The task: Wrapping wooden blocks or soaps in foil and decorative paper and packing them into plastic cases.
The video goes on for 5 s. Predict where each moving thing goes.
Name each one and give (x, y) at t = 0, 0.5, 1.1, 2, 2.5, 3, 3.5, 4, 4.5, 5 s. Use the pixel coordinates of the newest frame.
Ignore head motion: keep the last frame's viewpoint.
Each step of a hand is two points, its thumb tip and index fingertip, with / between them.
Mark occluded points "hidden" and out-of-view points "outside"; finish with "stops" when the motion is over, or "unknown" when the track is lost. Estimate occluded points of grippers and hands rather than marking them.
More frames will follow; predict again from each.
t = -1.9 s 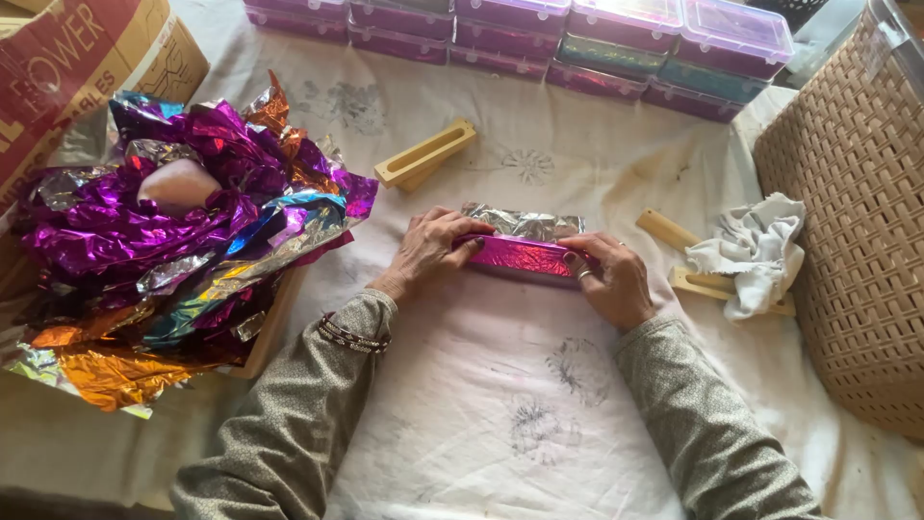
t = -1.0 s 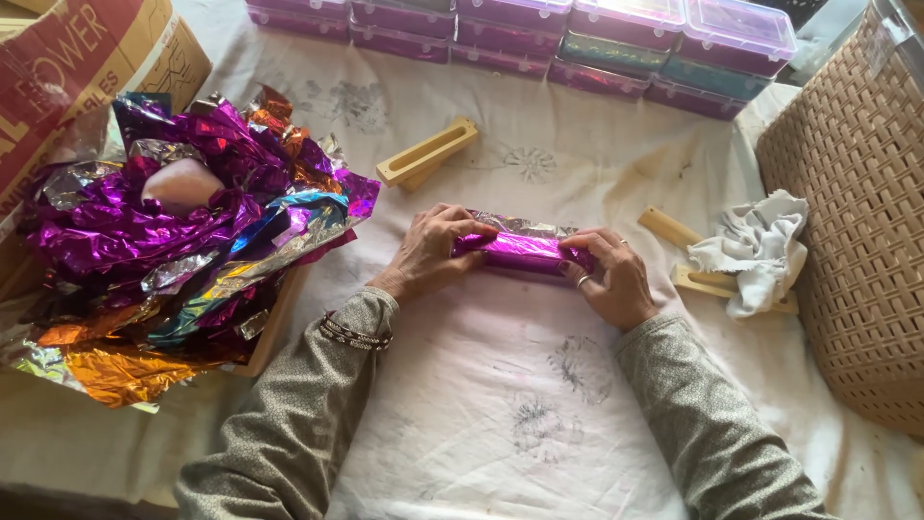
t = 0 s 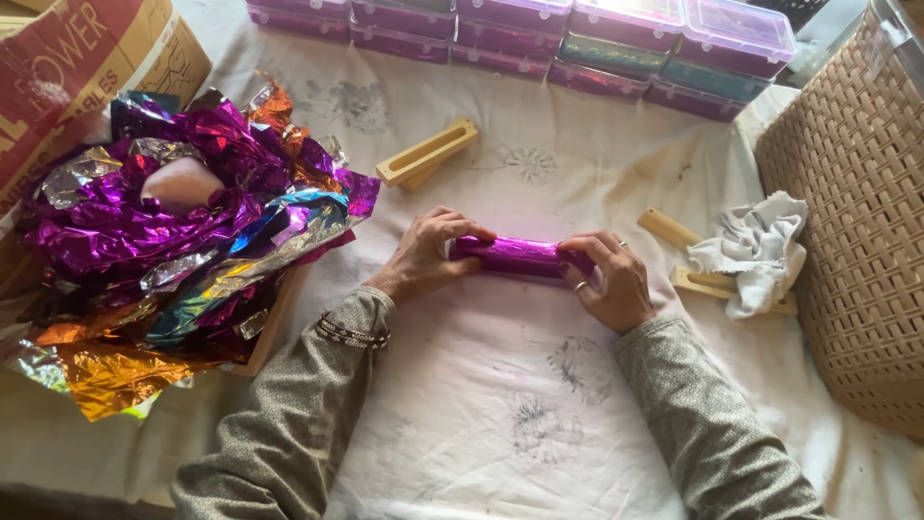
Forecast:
purple foil-wrapped block bundle: (520, 256) (523, 259) (518, 255) (521, 254) (524, 253) (531, 249) (562, 197) (718, 141) (711, 168) (725, 176)
white cloth rag: (756, 251) (756, 251) (756, 251) (756, 251) (756, 251) (756, 251) (756, 251) (756, 251) (756, 251) (756, 221)
left hand: (479, 261)/(491, 239) (483, 246)/(485, 235) (483, 258)/(486, 232) (482, 259)/(488, 240) (480, 246)/(487, 227) (481, 235)/(489, 219) (485, 251)/(486, 210) (480, 256)/(480, 233) stops
right hand: (566, 268)/(564, 246) (570, 254)/(564, 248) (558, 270)/(557, 249) (554, 279)/(559, 244) (570, 264)/(562, 240) (562, 279)/(563, 236) (593, 240)/(609, 207) (724, 177)/(745, 167) (705, 206)/(731, 195) (711, 237)/(738, 222)

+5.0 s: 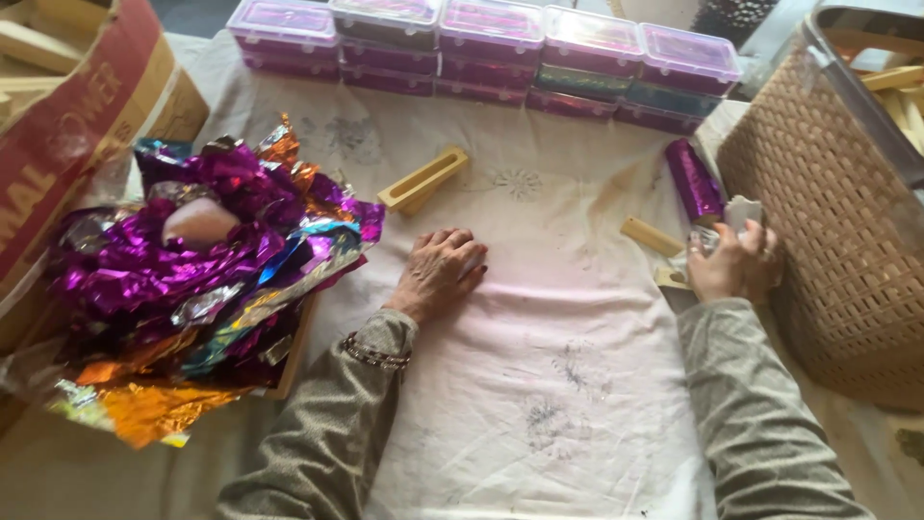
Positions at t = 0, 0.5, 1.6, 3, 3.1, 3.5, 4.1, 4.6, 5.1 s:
white cloth rag: (733, 228) (729, 254) (602, 259) (612, 261) (611, 260) (617, 255) (648, 251) (644, 239) (648, 249)
slotted wooden block: (423, 176) (423, 176) (423, 176) (515, 247) (499, 227) (536, 263) (545, 271) (581, 251) (546, 276)
slotted wooden block: (422, 196) (422, 196) (422, 196) (533, 265) (534, 270) (534, 270) (550, 288) (535, 280) (548, 291)
left hand: (482, 271)/(480, 251) (472, 259)/(469, 229) (464, 259)/(462, 226) (494, 272)/(492, 241) (484, 254)/(477, 224) (503, 279)/(506, 242) (516, 287)/(520, 257) (509, 284)/(511, 234) (522, 295)/(522, 262)
right hand: (693, 244)/(716, 230) (742, 261)/(737, 259) (607, 275)/(612, 250) (606, 273)/(616, 252) (609, 271)/(619, 254) (615, 267)/(626, 251) (579, 298)/(590, 261) (602, 266)/(621, 241) (578, 285)/(584, 256)

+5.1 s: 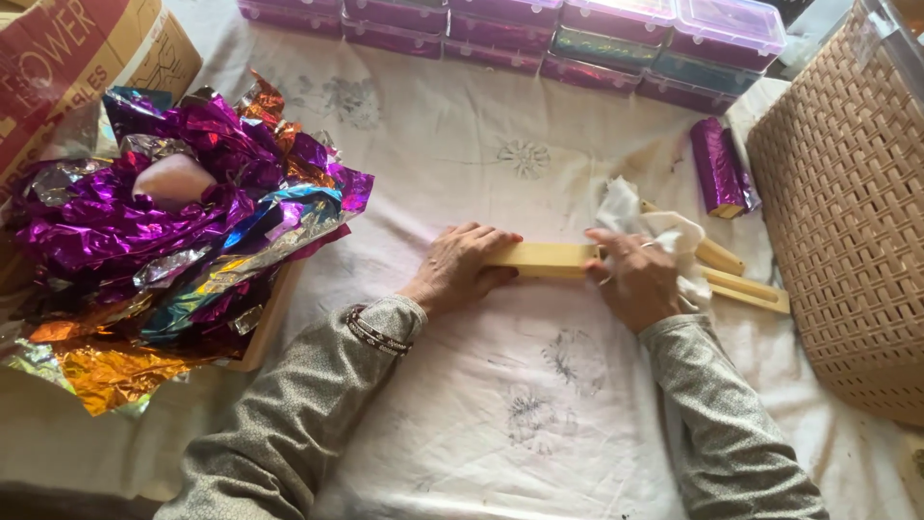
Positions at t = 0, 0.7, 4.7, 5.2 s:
white cloth rag: (653, 231) (672, 241) stops
right hand: (576, 266)/(585, 236) (567, 285)/(569, 243) (580, 260)/(582, 233) (578, 260)/(582, 233)

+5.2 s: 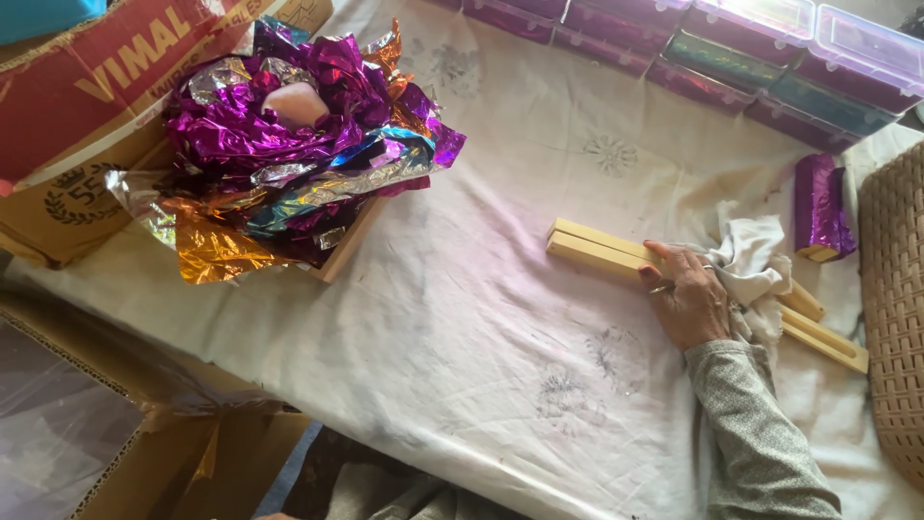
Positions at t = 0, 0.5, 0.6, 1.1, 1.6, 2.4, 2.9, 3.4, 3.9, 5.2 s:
purple and silver foil sheet: hidden hidden hidden hidden hidden hidden hidden (447, 134) (414, 139) (591, 181)
right hand: (641, 269)/(651, 243) (640, 270)/(651, 245) (642, 272)/(653, 247) (678, 265)/(678, 244) (678, 264)/(674, 250) (688, 270)/(678, 256) (695, 261)/(675, 256) (416, 125)/(427, 121) (350, 184)/(351, 177) (652, 242)/(659, 238)

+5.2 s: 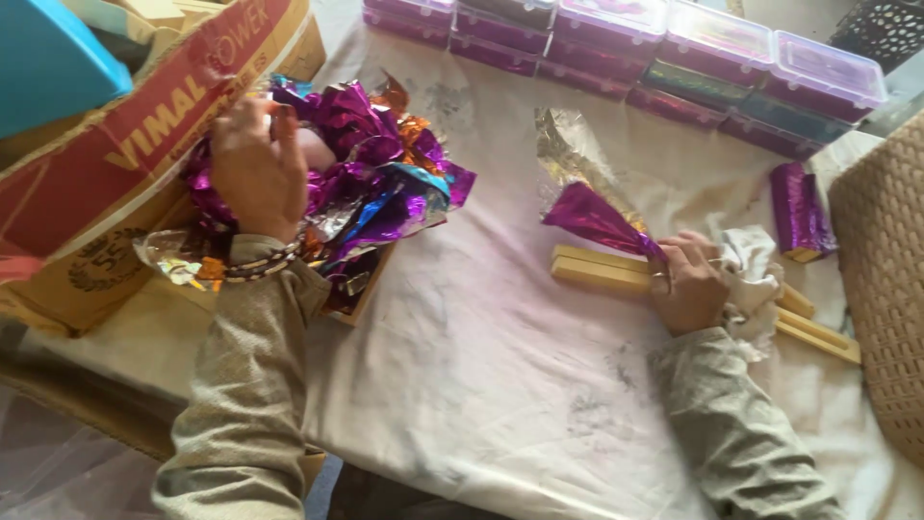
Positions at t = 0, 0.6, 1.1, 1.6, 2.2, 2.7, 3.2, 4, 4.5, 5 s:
slotted wooden block: (606, 261) (606, 261) (612, 256) (651, 239) (634, 235) (651, 230) (653, 229) (640, 221) (616, 241) (593, 259)
slotted wooden block: (602, 277) (602, 277) (607, 271) (641, 249) (624, 244) (642, 243) (644, 242) (631, 233) (609, 255) (588, 277)
purple and silver foil sheet: (589, 195) (612, 198) (605, 178) (538, 168) (617, 214) (604, 221) (607, 213) (597, 211) (614, 201) (603, 207)
left hand: (288, 105)/(273, 110) (616, 286)/(629, 249) (571, 228)/(574, 215) (555, 208)/(558, 205) (610, 303)/(593, 281) (582, 307)/(555, 304) (604, 315)/(616, 235) (616, 320)/(626, 276) (618, 270)/(621, 250) (587, 241)/(587, 234)
right hand: (653, 249)/(659, 245) (649, 261)/(649, 251) (613, 289)/(636, 234) (647, 265)/(678, 238) (644, 261)/(665, 233) (648, 260)/(678, 233) (649, 257)/(680, 232) (646, 254)/(673, 225) (621, 287)/(623, 242) (613, 280)/(611, 246)

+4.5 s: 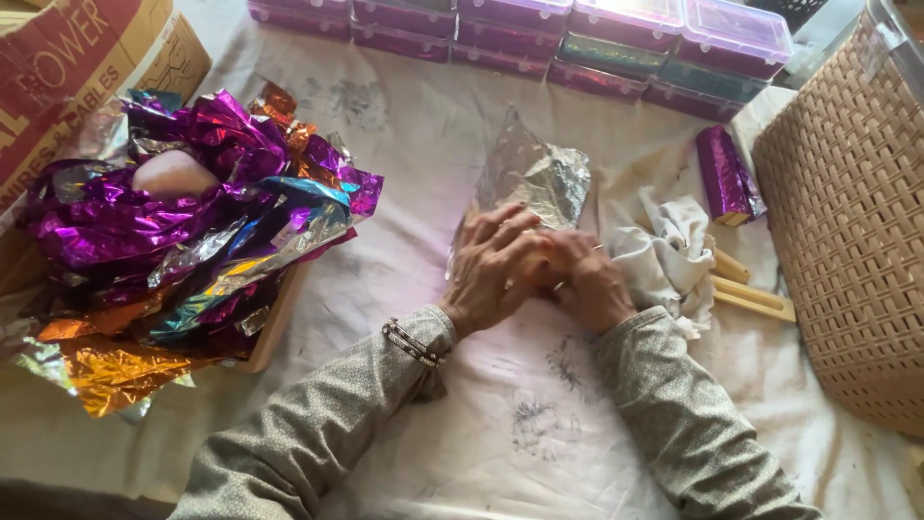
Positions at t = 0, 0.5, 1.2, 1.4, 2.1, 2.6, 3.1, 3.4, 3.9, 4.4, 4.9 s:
slotted wooden block: (542, 227) (521, 250) (530, 247) (523, 246) hidden hidden hidden hidden hidden hidden hidden
slotted wooden block: (538, 243) (520, 268) (525, 264) (521, 259) hidden hidden hidden hidden hidden hidden hidden
purple and silver foil sheet: (530, 188) (522, 194) (522, 194) (522, 194) (532, 192) (533, 204) (531, 198) (534, 202) (533, 205) (537, 216) (533, 217)
left hand: (541, 261)/(544, 238) (512, 232)/(514, 223) (512, 297)/(512, 245) (486, 279)/(495, 246) (491, 228)/(488, 227) (492, 223)/(492, 210) (492, 219)/(491, 201) (493, 233)/(500, 229) (491, 252)/(504, 216) (491, 248)/(504, 214) (489, 246)/(492, 214)
right hand: (553, 275)/(548, 228) (542, 269)/(535, 234) (552, 269)/(549, 234) (544, 271)/(549, 235) (572, 241)/(571, 233) (610, 231)/(608, 218) (563, 250)/(559, 231) (564, 246)/(558, 230) (574, 235)/(566, 220) (590, 232)/(594, 233) (566, 261)/(566, 233)

